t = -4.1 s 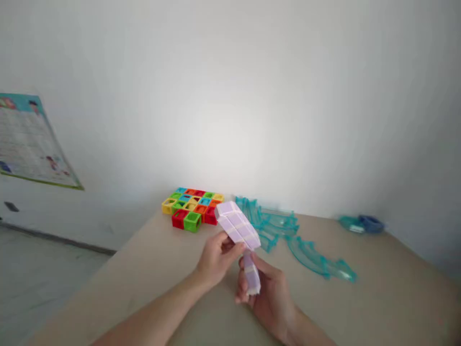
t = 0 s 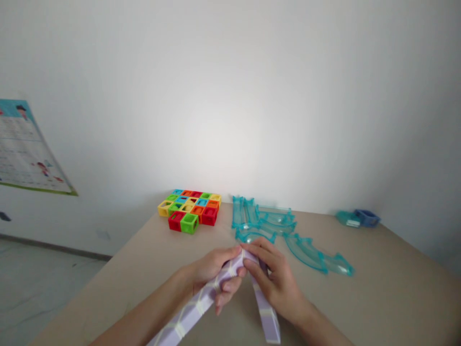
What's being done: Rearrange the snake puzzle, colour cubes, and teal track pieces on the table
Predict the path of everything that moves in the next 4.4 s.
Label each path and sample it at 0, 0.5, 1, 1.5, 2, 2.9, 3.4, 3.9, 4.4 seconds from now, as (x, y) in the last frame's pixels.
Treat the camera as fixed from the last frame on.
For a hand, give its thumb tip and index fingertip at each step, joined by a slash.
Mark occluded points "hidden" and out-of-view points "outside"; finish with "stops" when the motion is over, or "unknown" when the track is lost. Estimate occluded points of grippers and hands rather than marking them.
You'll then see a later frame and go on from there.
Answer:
purple and white snake puzzle: (222, 281) (204, 292) (241, 244) (236, 250) (219, 235) (203, 223) (228, 201) (226, 208) (218, 209)
left hand: (240, 245)/(243, 275) (239, 251)/(239, 282) (238, 245)/(239, 245) (240, 244)/(239, 239) (219, 221)/(216, 223) (222, 230)/(223, 228) (237, 242)/(238, 246) (226, 236)/(237, 246) (220, 236)/(233, 243)
right hand: (248, 262)/(240, 250) (257, 264)/(248, 252) (246, 248)/(240, 266) (239, 268)/(235, 278) (243, 260)/(239, 278) (252, 246)/(254, 275) (246, 257)/(237, 287) (232, 274)/(240, 301) (232, 270)/(238, 297)

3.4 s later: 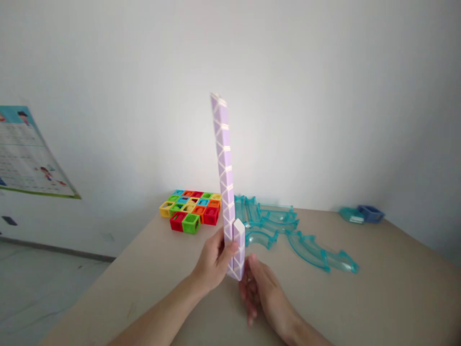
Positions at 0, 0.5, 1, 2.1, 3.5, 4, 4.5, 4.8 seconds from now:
purple and white snake puzzle: (228, 200) (227, 207) (219, 208) (229, 216) (229, 197) (227, 195) (199, 196) (198, 243)
left hand: (238, 241)/(240, 245) (227, 235)/(238, 245) (221, 235)/(235, 242) (226, 235)/(235, 252) (246, 254)/(252, 239) (242, 253)/(251, 248) (245, 258)/(244, 242) (243, 243)/(242, 247)
right hand: (248, 255)/(240, 286) (234, 273)/(243, 300) (234, 269)/(240, 296) (238, 265)/(245, 296) (256, 244)/(251, 278) (252, 246)/(250, 279) (257, 244)/(247, 272) (261, 243)/(250, 259)

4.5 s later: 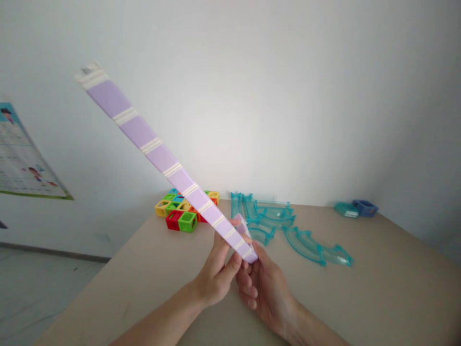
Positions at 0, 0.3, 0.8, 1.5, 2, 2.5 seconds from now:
purple and white snake puzzle: (194, 194) (194, 241) (197, 229) (201, 230) (226, 239) (240, 254)
left hand: (242, 255)/(241, 239) (240, 240)/(239, 244) (238, 241)/(238, 251) (245, 252)/(240, 258) (236, 243)/(238, 254) (238, 244)/(240, 255)
right hand: (254, 240)/(245, 268) (258, 240)/(247, 256) (257, 237)/(245, 264) (254, 248)/(251, 261) (245, 263)/(251, 263) (245, 277)/(257, 267)

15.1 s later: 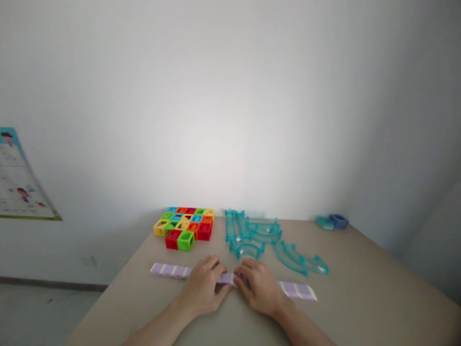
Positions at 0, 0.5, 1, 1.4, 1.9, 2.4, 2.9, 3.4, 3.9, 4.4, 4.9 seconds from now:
straight teal track piece: (231, 225) (231, 225) (231, 225) (231, 225) (231, 225) (231, 225) (228, 220) (220, 218) (226, 226) (221, 224) (219, 225)
short curved teal track piece: (248, 247) (232, 245) (254, 245) (220, 253) (213, 267) (208, 266) stops
short curved teal track piece: hidden hidden hidden (224, 250) (232, 252) (234, 257) stops
curved teal track piece: (265, 234) (265, 234) (265, 234) (265, 234) (265, 234) (265, 234) (265, 234) (265, 234) (265, 234) (270, 223) (266, 220)
left hand: (229, 282)/(225, 277) (226, 271)/(225, 272) (209, 266)/(214, 264) (220, 263)/(215, 239) (202, 256)/(202, 259) (208, 237)/(212, 228) (227, 235)/(225, 225) (227, 228)/(225, 221) (223, 234)/(227, 232) (239, 245)/(239, 225) (228, 245)/(240, 228)
right hand: (238, 276)/(236, 277) (235, 248)/(232, 232) (262, 242)/(256, 236) (233, 260)/(228, 248) (244, 249)/(236, 234) (253, 238)/(251, 234) (253, 238)/(248, 231) (243, 242)/(238, 228) (248, 237)/(241, 238) (269, 233)/(265, 223) (266, 236)/(260, 219)

